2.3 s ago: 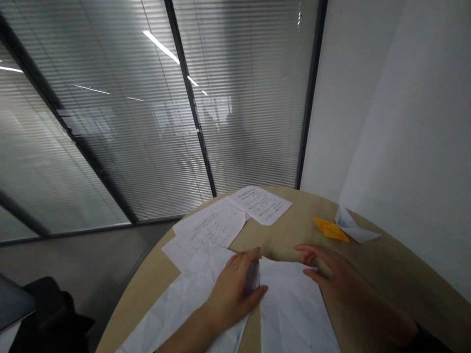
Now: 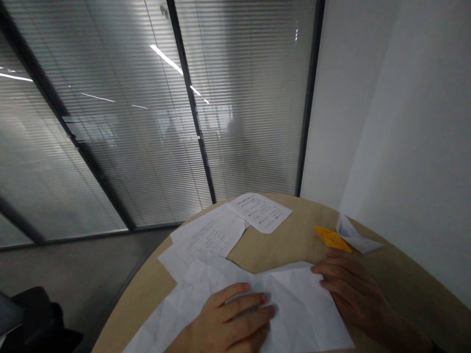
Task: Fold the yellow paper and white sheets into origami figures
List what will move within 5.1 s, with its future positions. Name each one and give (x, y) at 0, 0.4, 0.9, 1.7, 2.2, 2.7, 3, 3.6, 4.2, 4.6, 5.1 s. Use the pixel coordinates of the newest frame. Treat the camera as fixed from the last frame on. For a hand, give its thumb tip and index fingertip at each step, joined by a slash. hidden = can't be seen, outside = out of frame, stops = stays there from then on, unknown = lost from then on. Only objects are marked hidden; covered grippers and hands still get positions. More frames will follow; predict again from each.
white origami paper sheet: (302, 310) (303, 312) (290, 306) (284, 284) (279, 283) (284, 281) (285, 287) (279, 283) (289, 304) (285, 300) (300, 303)
left hand: (258, 328)/(264, 336) (265, 341)/(267, 342) (267, 343)/(273, 338) (261, 299)/(272, 285) (267, 309)/(274, 286) (267, 308)/(273, 289) (266, 305)/(265, 271) (267, 308)/(258, 260) (277, 348)/(286, 328) outside/(289, 327) (272, 329)/(276, 301)
right hand: (331, 279)/(326, 293) (328, 287)/(310, 292) (320, 318)/(304, 312) (302, 291)/(289, 255) (286, 317)/(278, 270) (303, 281)/(293, 253) (304, 282)/(293, 252) (307, 278)/(310, 283) (315, 314)/(298, 300) (304, 316)/(287, 278) (322, 292)/(303, 270)

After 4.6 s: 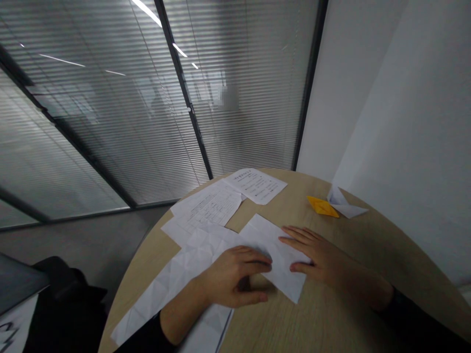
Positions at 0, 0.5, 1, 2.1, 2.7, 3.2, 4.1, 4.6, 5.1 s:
white origami paper sheet: (275, 257) (288, 258) (288, 259) (285, 268) (279, 261) (271, 266) stops
left hand: (269, 305)/(278, 275) (263, 277)/(267, 258) (264, 273)/(268, 255) (258, 251)/(253, 245) (248, 246)/(245, 228) (259, 262)/(261, 248) (258, 261)/(260, 251) (256, 260)/(253, 231) (258, 258)/(260, 237)
right hand: (291, 267)/(277, 241) (307, 250)/(292, 234) (300, 242)/(292, 227) (296, 241)/(290, 236) (295, 242)/(293, 239) (282, 280)/(266, 250) (286, 278)/(274, 242) (291, 279)/(278, 247) (291, 273)/(276, 253)

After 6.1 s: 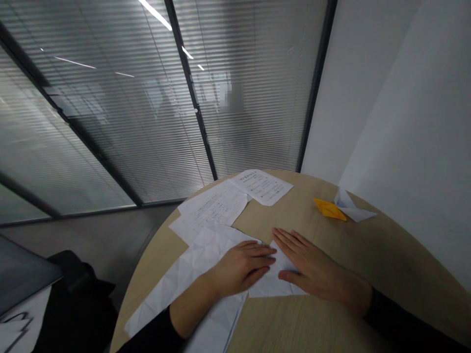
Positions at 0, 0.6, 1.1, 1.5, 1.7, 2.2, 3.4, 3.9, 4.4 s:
white origami paper sheet: (277, 273) (282, 272) (287, 272) (288, 276) (289, 275) (284, 273) (289, 273) (293, 265) (290, 262)
left hand: (269, 271)/(281, 265) (268, 271)/(280, 265) (272, 295)/(279, 279) (266, 266)/(273, 256) (266, 266)/(273, 265) (271, 274)/(273, 269) (272, 273)/(274, 253) (265, 262)/(271, 261) (262, 266)/(273, 264)
right hand: (278, 274)/(268, 238) (303, 317)/(285, 264) (309, 292)/(298, 278) (313, 270)/(301, 265) (313, 267)/(301, 259) (289, 299)/(274, 257) (305, 263)/(300, 251) (316, 256)/(308, 262) (313, 272)/(302, 269)

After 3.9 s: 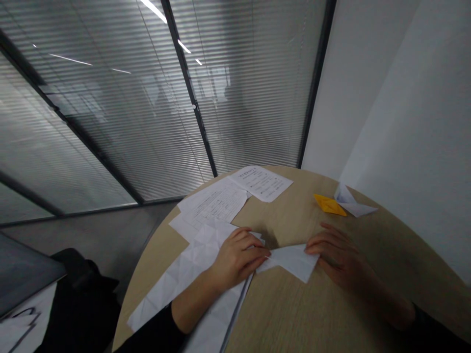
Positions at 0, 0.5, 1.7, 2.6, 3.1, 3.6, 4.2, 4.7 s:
white origami paper sheet: (292, 261) (289, 258) (293, 254) (294, 251) (294, 257) (295, 257) (296, 257) (296, 268)
left hand: (264, 258)/(270, 257) (262, 261)/(272, 260) (264, 255)/(262, 248) (260, 246)/(262, 247) (261, 249)/(262, 252) (262, 250)/(265, 230) (262, 253)/(268, 229) (261, 254)/(268, 257)
right hand: (316, 251)/(307, 257) (313, 267)/(301, 264) (316, 257)/(305, 247) (325, 254)/(313, 252) (319, 253)/(321, 260) (317, 252)/(304, 234) (318, 252)/(306, 234) (321, 260)/(314, 263)

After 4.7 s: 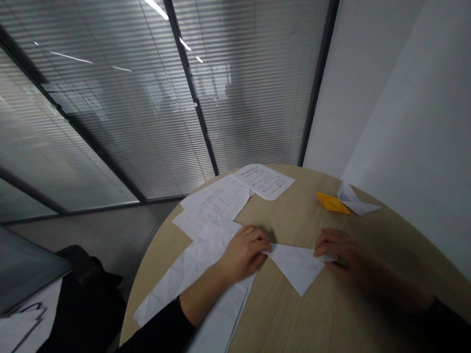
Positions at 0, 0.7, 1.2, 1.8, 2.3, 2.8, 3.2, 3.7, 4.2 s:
white origami paper sheet: (299, 265) (299, 265) (298, 267) (294, 269) (295, 267) (296, 255) (293, 247) (290, 248) (288, 250)
left hand: (264, 252)/(271, 254) (272, 253)/(277, 246) (271, 253)/(275, 254) (270, 254)/(274, 255) (273, 256)/(274, 255) (280, 245)/(281, 246) (273, 239)/(274, 239) (269, 243)/(278, 242) (272, 246)/(275, 250)
right hand: (324, 258)/(317, 261) (314, 259)/(302, 248) (313, 257)/(291, 249) (304, 290)/(287, 251) (305, 265)/(292, 248) (299, 242)/(301, 243) (324, 256)/(308, 244) (304, 257)/(300, 257) (305, 245)/(309, 251)

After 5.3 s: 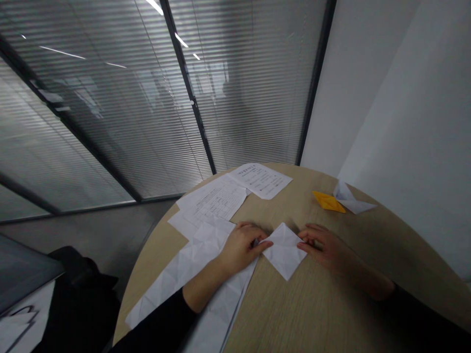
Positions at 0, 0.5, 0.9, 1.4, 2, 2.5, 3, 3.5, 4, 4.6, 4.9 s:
left hand: (274, 244)/(265, 246) (270, 242)/(267, 242) (270, 244)/(269, 238) (272, 248)/(269, 236) (268, 246)/(272, 248) (269, 253)/(278, 257) (270, 251)/(277, 257) (271, 250)/(275, 236) (276, 257)/(276, 232) (272, 249)/(273, 226) (279, 257)/(275, 241)
right hand: (299, 242)/(299, 245) (299, 242)/(299, 243) (298, 244)/(289, 236) (298, 244)/(286, 231) (300, 244)/(292, 245) (298, 259)/(279, 251) (291, 266)/(280, 234) (297, 249)/(286, 232) (296, 252)/(288, 227) (297, 248)/(290, 240) (300, 242)/(294, 245)

